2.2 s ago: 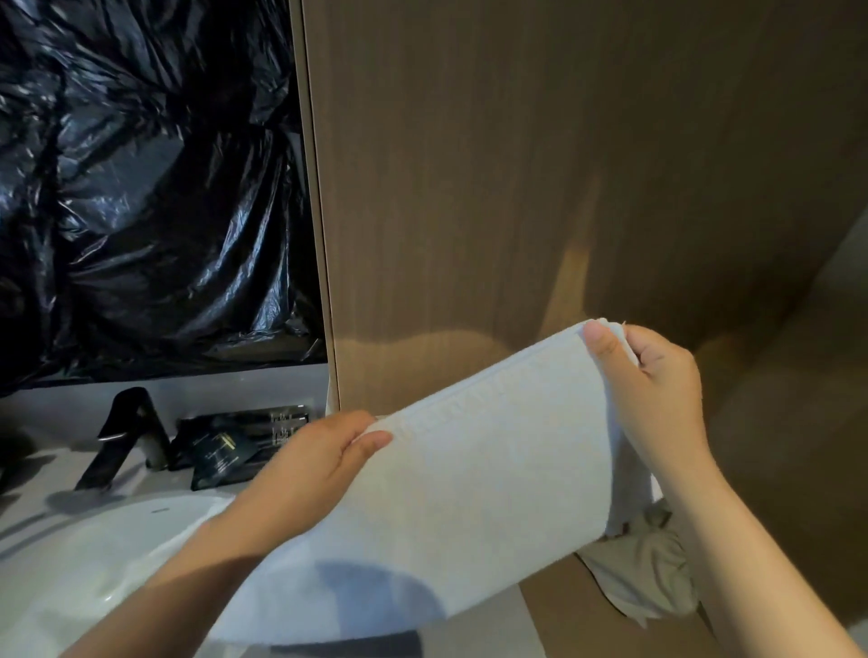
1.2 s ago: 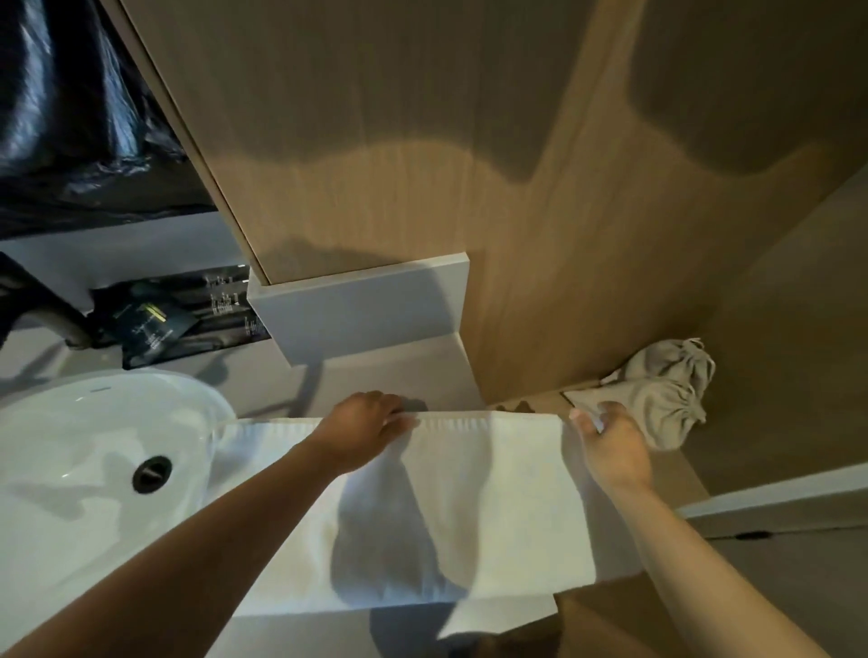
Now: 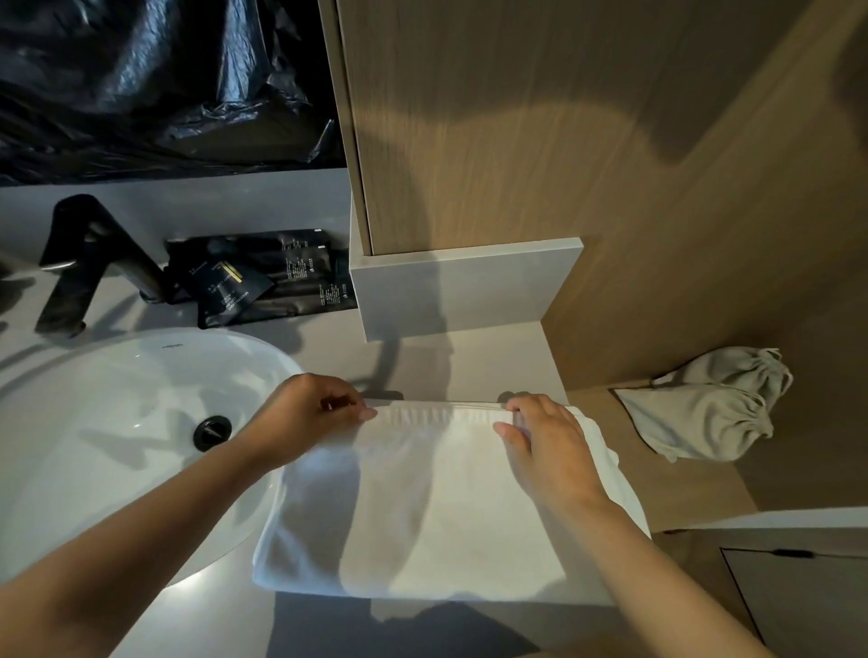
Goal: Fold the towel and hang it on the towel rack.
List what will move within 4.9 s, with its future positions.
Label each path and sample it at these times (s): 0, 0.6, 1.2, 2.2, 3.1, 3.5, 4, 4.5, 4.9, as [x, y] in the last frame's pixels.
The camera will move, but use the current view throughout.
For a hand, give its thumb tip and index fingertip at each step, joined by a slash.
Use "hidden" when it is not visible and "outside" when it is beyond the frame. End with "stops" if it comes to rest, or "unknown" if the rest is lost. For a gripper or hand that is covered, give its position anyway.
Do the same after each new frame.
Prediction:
white folded towel: [434, 499] [434, 495] [442, 496] [472, 520] [528, 519] [549, 507] [567, 489] [835, 489] hidden
left hand: [372, 412]/[357, 419] [355, 389]/[353, 397] [404, 402]/[385, 401] [551, 408]/[528, 392] [624, 425]/[583, 405] [651, 397]/[626, 403] [677, 345]/[616, 349] outside/[826, 35] unknown
right hand: [503, 423]/[504, 409] [502, 405]/[511, 412] [502, 401]/[508, 405] [617, 425]/[613, 421] [684, 536]/[673, 548] [716, 519]/[685, 495] [721, 497]/[688, 468] outside unknown

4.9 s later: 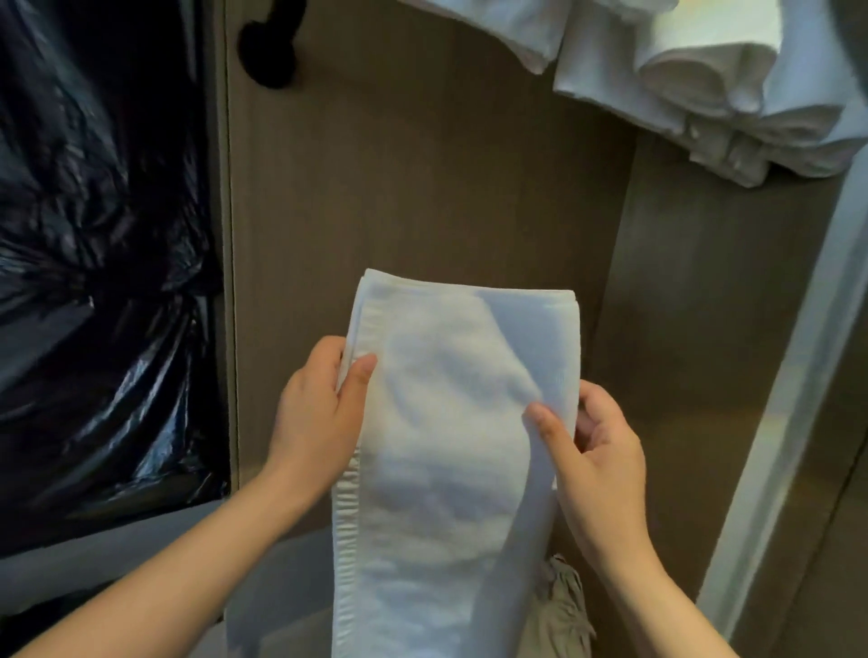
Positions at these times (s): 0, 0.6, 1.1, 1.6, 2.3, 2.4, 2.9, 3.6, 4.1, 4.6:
white folded towel: [448, 488] outside outside outside outside [4, 79] [134, 27] [325, 15] [310, 38] [319, 32]
left hand: [365, 352]/[359, 366] outside outside outside outside outside outside outside outside outside
right hand: [534, 405]/[540, 388] [147, 369]/[161, 344] outside [17, 223]/[86, 167] outside outside outside outside outside outside

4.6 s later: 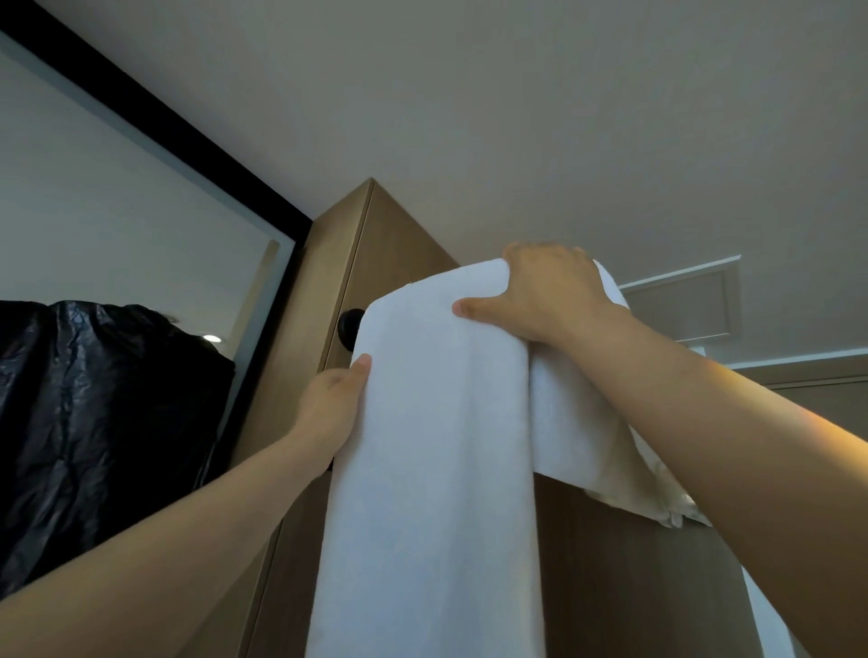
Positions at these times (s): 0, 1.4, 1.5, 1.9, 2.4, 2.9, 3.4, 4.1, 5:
white folded towel: [434, 461] [430, 463] [435, 461] [445, 472] [415, 471] [398, 459] [415, 447] [409, 431] [450, 402]
left hand: [366, 354]/[370, 391] [376, 308]/[364, 329] [371, 306]/[362, 331] [371, 362]/[383, 389] [356, 335]/[361, 372] [356, 305]/[355, 329] [371, 303]/[368, 340] [378, 362]/[374, 411] [500, 427]/[450, 312]
right hand: [457, 298]/[511, 277] [499, 259]/[512, 239] [501, 261]/[510, 264] [502, 256]/[521, 281] [488, 318]/[521, 367] [488, 283]/[524, 302] [488, 264]/[526, 284] [488, 258]/[529, 282] [562, 284]/[547, 259]

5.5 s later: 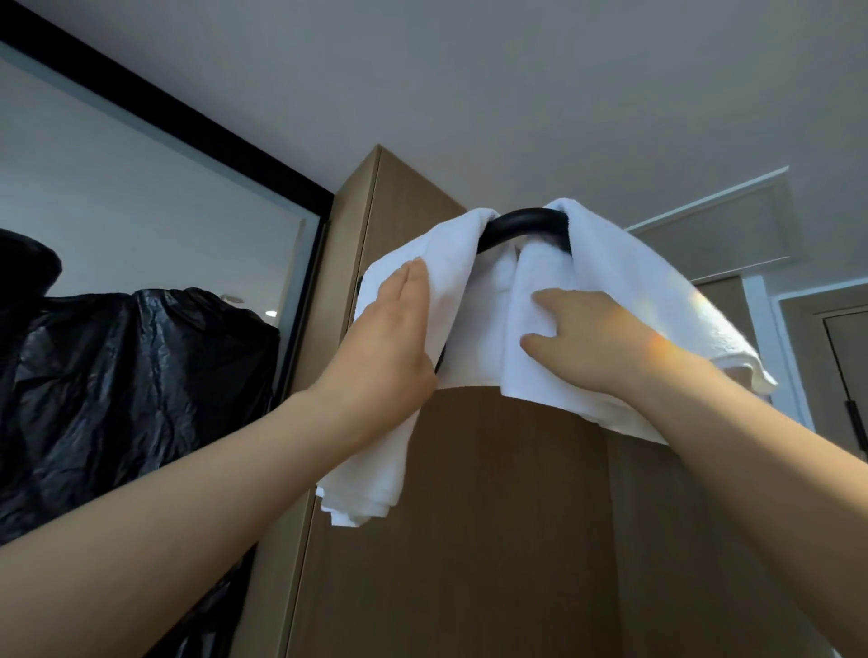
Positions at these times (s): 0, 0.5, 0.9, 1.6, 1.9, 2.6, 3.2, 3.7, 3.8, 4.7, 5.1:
white folded towel: [434, 319] [445, 294] [450, 303] [450, 319] [451, 316] [439, 322] [431, 331] [424, 332] [423, 333] [423, 349] [421, 345]
left hand: [406, 344]/[425, 268] [417, 348]/[445, 318] [449, 357]/[441, 299] [417, 366]/[430, 266] [442, 367]/[407, 375] [470, 433]/[455, 436] [458, 482]/[483, 398] [354, 414]/[369, 450] [356, 394]/[382, 436] [358, 441]/[371, 434] [347, 407]/[386, 412]
right hand: [527, 328]/[534, 297] [529, 315]/[553, 334] [490, 338]/[523, 343] [509, 359]/[536, 379] [512, 391]/[514, 400] [507, 400]/[512, 420] [480, 359]/[508, 425] [479, 393]/[514, 419] [473, 390]/[514, 420] [458, 413]/[507, 444] [447, 383]/[490, 399]

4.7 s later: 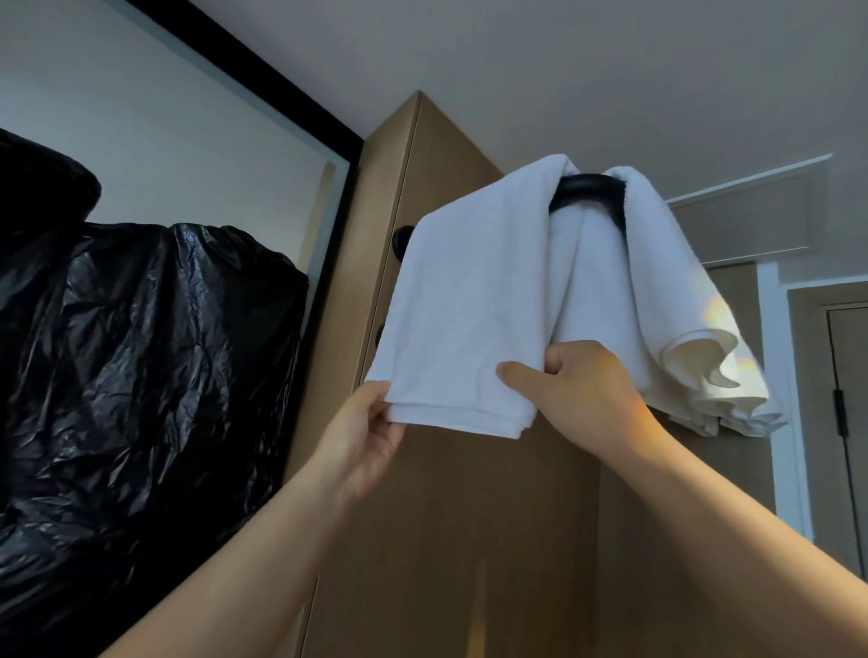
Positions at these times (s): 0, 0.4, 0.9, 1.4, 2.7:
white folded towel: [472, 305] [468, 301] [473, 289] [472, 286] [481, 287]
left hand: [401, 387]/[411, 382] [389, 354]/[425, 362] [409, 354]/[432, 353] [415, 336]/[432, 343] [436, 354]/[450, 349]
right hand: [506, 368]/[549, 399] [499, 338]/[532, 357] [494, 359]/[561, 395] [491, 350]/[563, 395] [517, 357]/[546, 386]

